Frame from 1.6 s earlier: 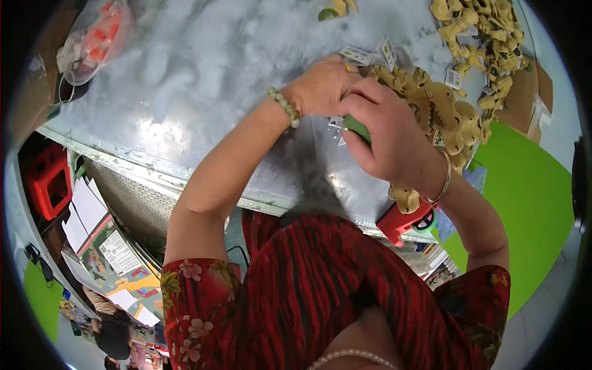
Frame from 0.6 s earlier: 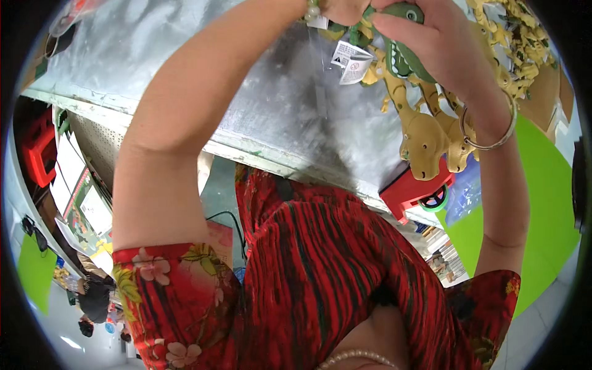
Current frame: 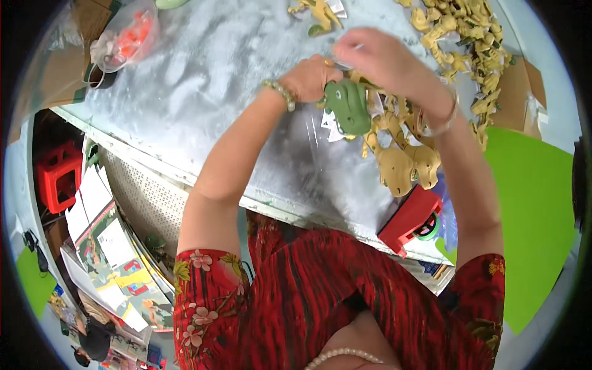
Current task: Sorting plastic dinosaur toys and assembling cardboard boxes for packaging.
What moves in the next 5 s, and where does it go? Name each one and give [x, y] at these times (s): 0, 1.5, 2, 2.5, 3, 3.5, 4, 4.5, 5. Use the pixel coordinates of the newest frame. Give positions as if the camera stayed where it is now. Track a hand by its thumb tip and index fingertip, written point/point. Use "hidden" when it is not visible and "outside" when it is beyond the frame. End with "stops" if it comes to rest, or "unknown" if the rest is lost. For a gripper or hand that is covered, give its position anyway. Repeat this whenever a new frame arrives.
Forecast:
green toy dinosaur: [344, 102] [339, 126] stops
yellow toy dinosaur: [320, 12] [444, 157] [427, 164] [439, 157] [460, 197] [404, 235] [401, 232] [398, 230] [394, 230]
left hand: [331, 92]/[341, 84] [360, 150]/[330, 95] [350, 175]/[358, 164] [380, 171]/[369, 156] [314, 152]/[300, 138] [346, 121]/[323, 104] [346, 118]/[326, 105] [345, 119]/[335, 113] [346, 115]/[347, 111]
right hand: [340, 51]/[345, 49] [384, 167]/[388, 124] [379, 172]/[376, 130] [387, 187]/[371, 136] [439, 187]/[441, 154] [379, 234]/[381, 210] unknown

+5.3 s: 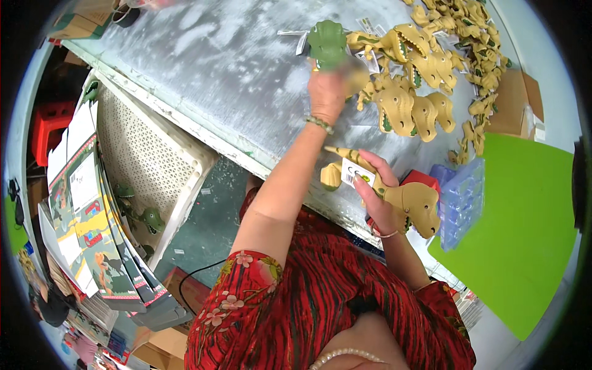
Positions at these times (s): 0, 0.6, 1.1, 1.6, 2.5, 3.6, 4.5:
green toy dinosaur: [327, 44] [277, 61] stops
yellow toy dinosaur: [384, 189] [354, 146] [357, 93] [359, 85] [370, 85] [344, 117] [354, 125]
left hand: [334, 72]/[339, 62] [307, 108]/[303, 103] [323, 113]/[309, 107] [323, 116]/[310, 109] [329, 117]/[316, 109] [319, 128]/[315, 114] [326, 138]/[322, 125]
right hand: [355, 182]/[360, 153] [334, 128]/[348, 106] [326, 83]/[340, 63] [324, 77]/[334, 66] [334, 75]/[344, 62] [401, 102]/[398, 97] [334, 106]/[342, 85]

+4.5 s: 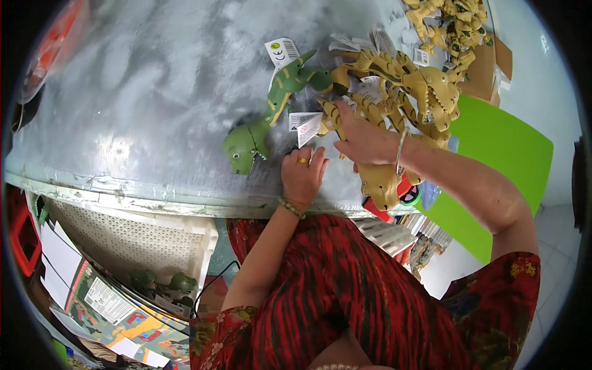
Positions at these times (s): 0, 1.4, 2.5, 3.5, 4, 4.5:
left hand: [326, 163]/[321, 151] [324, 160]/[320, 151] [298, 164]/[289, 157] [316, 158]/[302, 147] [313, 156]/[305, 143] [312, 151]/[304, 147]
right hand: [339, 142]/[338, 105] [330, 136]/[331, 96] [341, 139]/[352, 113] [328, 132]/[343, 120] [323, 125]/[333, 138] [312, 124]/[330, 130]

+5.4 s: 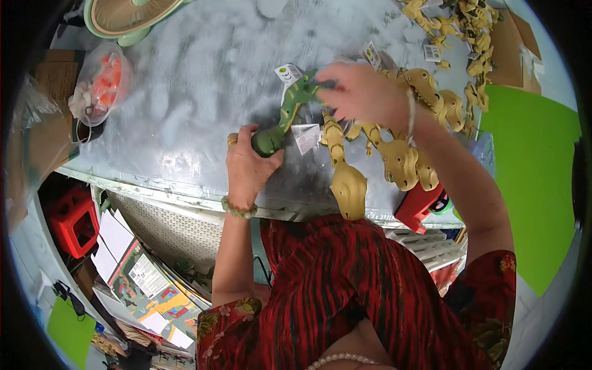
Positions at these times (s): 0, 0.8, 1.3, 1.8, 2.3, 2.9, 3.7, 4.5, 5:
green toy dinosaur: [290, 107] [349, 95] [361, 106] [360, 104] [357, 115] [360, 108] [342, 133] stops
left hand: [280, 152]/[257, 126] [314, 106]/[295, 91] [319, 111]/[306, 104] [320, 112]/[306, 105] [320, 114]/[309, 113] [317, 113]/[311, 113] [299, 77]/[297, 71] [309, 75]/[308, 68] [303, 72]/[304, 69]
right hand: [319, 92]/[323, 87] [360, 103]/[354, 89] [342, 102]/[345, 99] [327, 88]/[339, 85] [332, 93]/[339, 94] [330, 89]/[343, 90] [323, 102]/[339, 94] [324, 106]/[336, 94] [322, 108]/[333, 97]

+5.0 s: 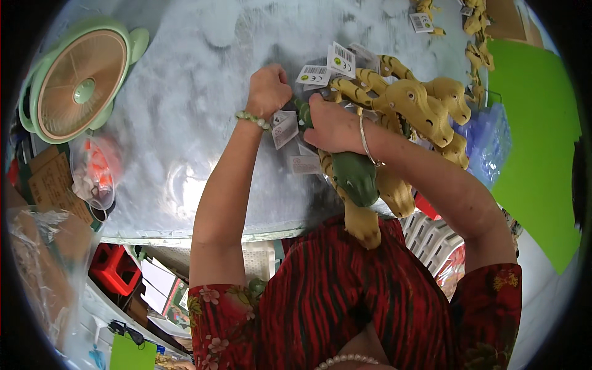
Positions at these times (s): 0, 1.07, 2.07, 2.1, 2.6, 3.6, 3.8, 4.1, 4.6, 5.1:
green toy dinosaur: [338, 155] [336, 158] [323, 160] [323, 159] [280, 168] [317, 156] [343, 136] [351, 127] [354, 136] [357, 158]
left hand: [281, 89]/[282, 85] [281, 91]/[284, 82] [279, 107]/[283, 98] [279, 107]/[283, 97] [265, 151]/[256, 135] [291, 141]/[290, 119] [289, 133]/[290, 117] [299, 135]/[289, 125] [310, 127]/[300, 121] [309, 138]/[308, 133]
right hand: [309, 132]/[319, 113] [305, 132]/[316, 114] [291, 137]/[308, 113] [290, 137]/[307, 113] [400, 70]/[407, 43] [282, 134]/[291, 125] [322, 125]/[310, 104] [312, 111]/[304, 80] [313, 121]/[309, 98] [317, 131]/[320, 110]

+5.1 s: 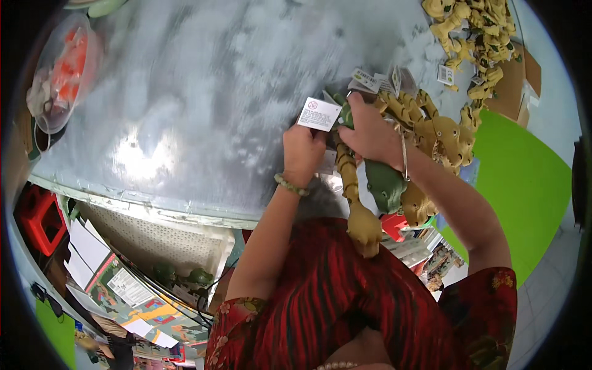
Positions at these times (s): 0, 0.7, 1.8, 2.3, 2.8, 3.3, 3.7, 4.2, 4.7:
green toy dinosaur: [372, 165] [366, 173] [366, 171] [358, 168] [359, 164] [356, 157] stops
yellow toy dinosaur with open jaws: [418, 128] [418, 128] [418, 128] [418, 128] [418, 128] [418, 128] [418, 128] [406, 131] [397, 146]
left hand: [323, 129]/[322, 124] [321, 89]/[321, 82] [310, 92]/[319, 82] [312, 93]/[321, 85] [310, 94]/[320, 82] [295, 82]/[305, 78] [330, 74]/[336, 62] [335, 86]/[339, 68] [329, 80]/[332, 74]
right hand: [342, 126]/[349, 107] [341, 139]/[351, 121] [340, 136]/[346, 117] [334, 131]/[340, 114] [334, 130]/[341, 110] [340, 135]/[353, 121] [456, 103]/[460, 80] [410, 146]/[408, 112] [380, 138]/[365, 123]

